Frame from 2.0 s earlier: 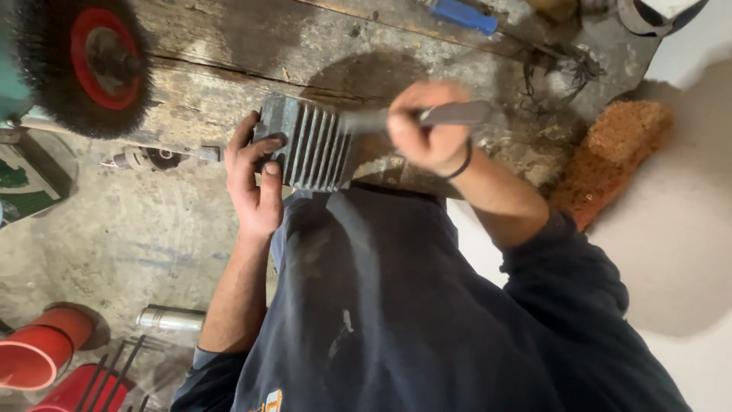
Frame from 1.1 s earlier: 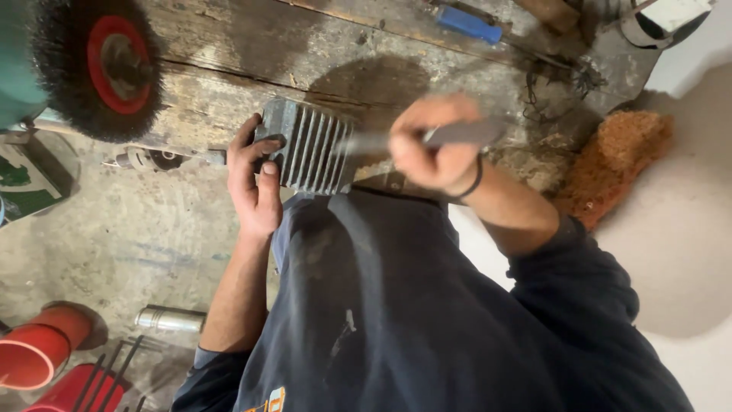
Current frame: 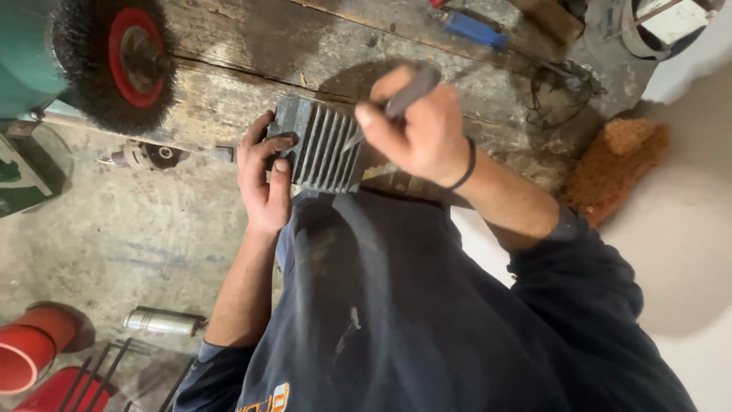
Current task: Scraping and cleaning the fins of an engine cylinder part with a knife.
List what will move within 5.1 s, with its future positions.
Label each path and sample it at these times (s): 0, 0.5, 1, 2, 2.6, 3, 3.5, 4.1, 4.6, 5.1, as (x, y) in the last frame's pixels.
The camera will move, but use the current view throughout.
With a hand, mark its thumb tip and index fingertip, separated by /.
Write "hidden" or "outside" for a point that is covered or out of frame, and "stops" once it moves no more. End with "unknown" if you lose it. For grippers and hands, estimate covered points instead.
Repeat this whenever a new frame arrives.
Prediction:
dark-handled knife: (389, 110) (405, 104) (388, 150) (404, 150) (407, 151) (416, 123) (398, 135) (415, 155) (412, 143) (425, 140)
left hand: (282, 159)/(288, 142) (285, 161)/(289, 143) (280, 160)/(285, 141) (305, 172)/(282, 137) stops
right hand: (369, 107)/(382, 105) (373, 106)/(383, 101) (369, 159)/(373, 146) (388, 146)/(387, 141) (390, 136)/(402, 131) (389, 127)/(402, 117) (383, 132)/(384, 128) (396, 147)/(396, 141) (387, 140)/(392, 134) (398, 142)/(402, 137)

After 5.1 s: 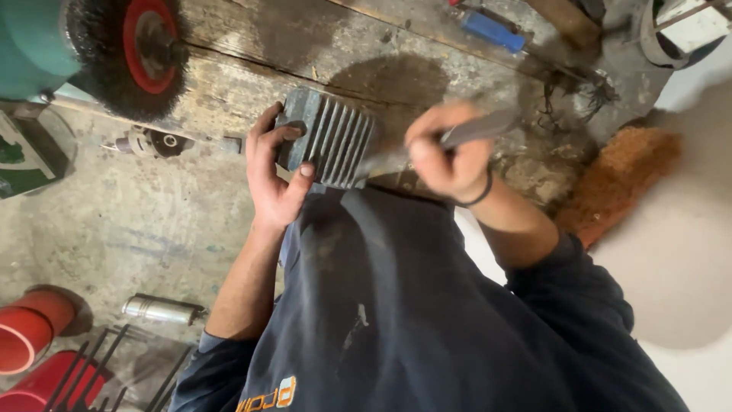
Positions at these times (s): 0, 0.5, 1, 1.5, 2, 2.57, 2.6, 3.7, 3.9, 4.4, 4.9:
dark-handled knife: (437, 142) (405, 130) (427, 126) (399, 138) (412, 151) (421, 156) (409, 164) (438, 131) (451, 160) (433, 149) (462, 103)
right hand: (411, 142)/(414, 137) (383, 132)/(395, 128) (402, 121)/(412, 115) (382, 136)/(394, 130) (377, 166)/(387, 161) (392, 151)/(405, 135) (377, 167)/(392, 147) (417, 124)/(427, 116) (432, 158)/(442, 138) (419, 152)/(429, 132) (446, 110)/(456, 86)

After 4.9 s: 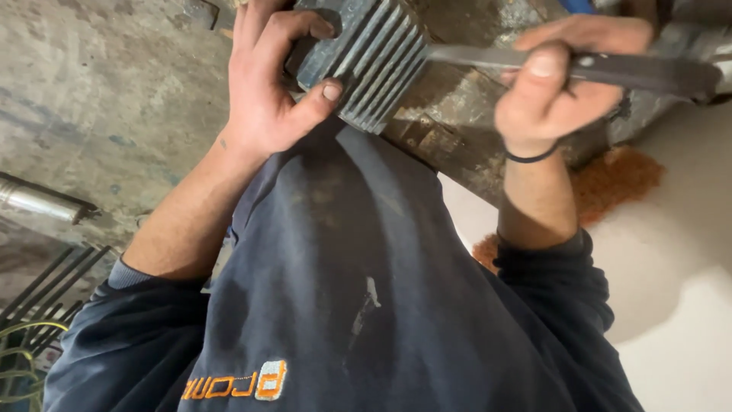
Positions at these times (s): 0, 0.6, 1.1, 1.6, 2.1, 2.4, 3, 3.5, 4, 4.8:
dark-handled knife: (565, 64) (504, 79) (567, 60) (514, 77) (596, 27) (586, 35) (515, 95) (555, 57) (500, 115) (524, 86)
right hand: (547, 67)/(560, 39) (483, 73)/(497, 55) (547, 54)/(557, 29) (516, 65)/(528, 37) (593, 21)/outside (577, 38)/(588, 12) (516, 89)/(514, 69) (540, 46)/(548, 38) (499, 96)/(503, 85) (511, 83)/(510, 66)

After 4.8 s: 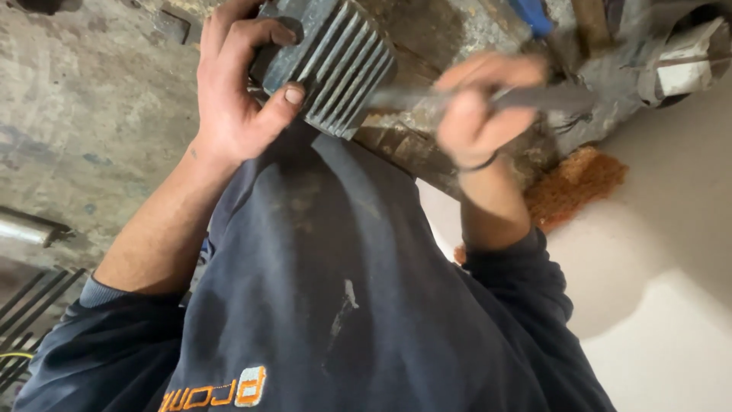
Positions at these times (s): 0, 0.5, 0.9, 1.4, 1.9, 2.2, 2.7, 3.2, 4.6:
dark-handled knife: (480, 100) (540, 76) (508, 99) (488, 63) (529, 109) (462, 150) (482, 158) (478, 159) (480, 143)
finned metal engine cylinder: (327, 66) (329, 67) (334, 65) (338, 64) (350, 59) (357, 63) stops
left hand: (301, 93)/(277, 41) (301, 100)/(279, 39) (300, 97)/(278, 43) (303, 98)/(282, 43) (316, 106)/(292, 47) (322, 115)/(301, 56) (328, 113)/(302, 57) (321, 114)/(303, 59) (320, 112)/(298, 57)
right hand: (468, 96)/(468, 81) (524, 73)/(534, 53) (501, 97)/(503, 74) (468, 52)/(487, 41) (518, 99)/(540, 72) (445, 158)/(468, 143) (474, 169)/(480, 158) (469, 164)/(501, 140) (476, 129)/(498, 115)

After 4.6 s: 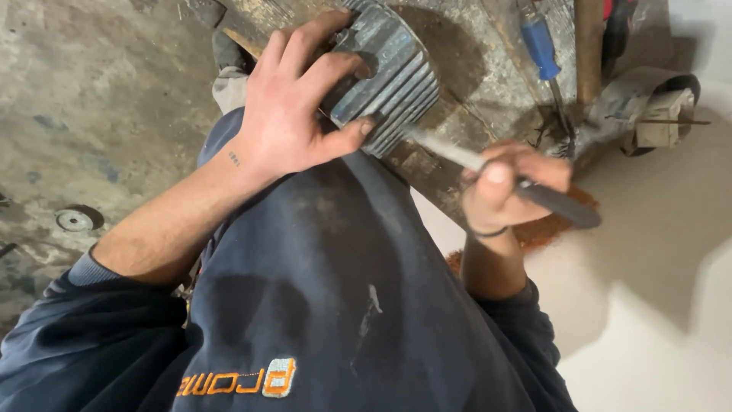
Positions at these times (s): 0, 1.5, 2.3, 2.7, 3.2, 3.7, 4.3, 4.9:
dark-handled knife: (503, 177) (432, 139) (469, 124) (423, 159) (474, 165) (384, 183) (360, 179) (385, 188)
finned metal engine cylinder: (380, 78) (358, 84) (362, 80) (363, 82) (381, 93) stops
left hand: (358, 124)/(351, 68) (363, 123)/(343, 70) (363, 121)/(347, 70) (350, 117)/(352, 65) (397, 189)/(397, 155) (422, 222)/(418, 208) (403, 205)/(398, 187) (420, 209)/(422, 196)
right hand: (504, 165)/(521, 155) (457, 150)/(455, 138) (489, 148)/(488, 142) (452, 168)/(453, 161) (463, 184)/(484, 188) (406, 203)/(403, 190) (355, 161)/(350, 152) (369, 163)/(365, 155)

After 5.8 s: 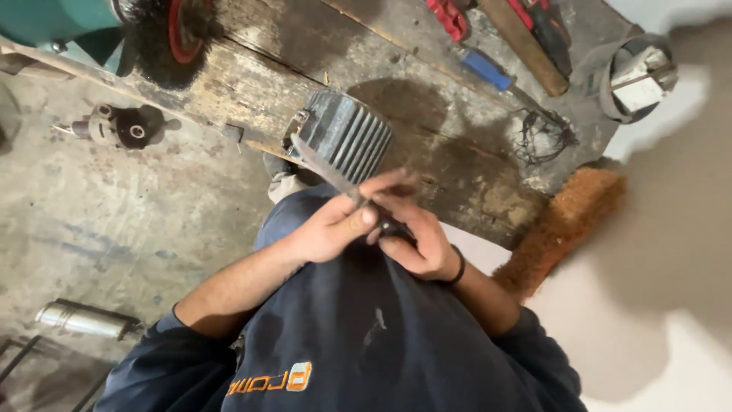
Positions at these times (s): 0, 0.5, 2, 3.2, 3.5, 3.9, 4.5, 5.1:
dark-handled knife: (356, 195) (386, 193) (443, 177) (518, 220) (514, 221) (510, 211) (517, 211) (523, 213)
finned metal engine cylinder: (340, 136) (349, 147) (377, 182) (381, 196) (382, 198) (388, 200) (383, 200) (382, 200)
left hand: (371, 220)/(404, 185) (358, 205)/(322, 125) (373, 234)/(369, 140) (398, 233)/(406, 162) (396, 234)/(404, 164) (394, 236)/(411, 166) stops
right hand: (386, 247)/(378, 204) (399, 212)/(397, 185) (451, 205)/(442, 192) (617, 267)/(541, 246) (602, 270)/(528, 245) (577, 259)/(513, 232) (597, 259)/(534, 232) (601, 258)/(534, 235)

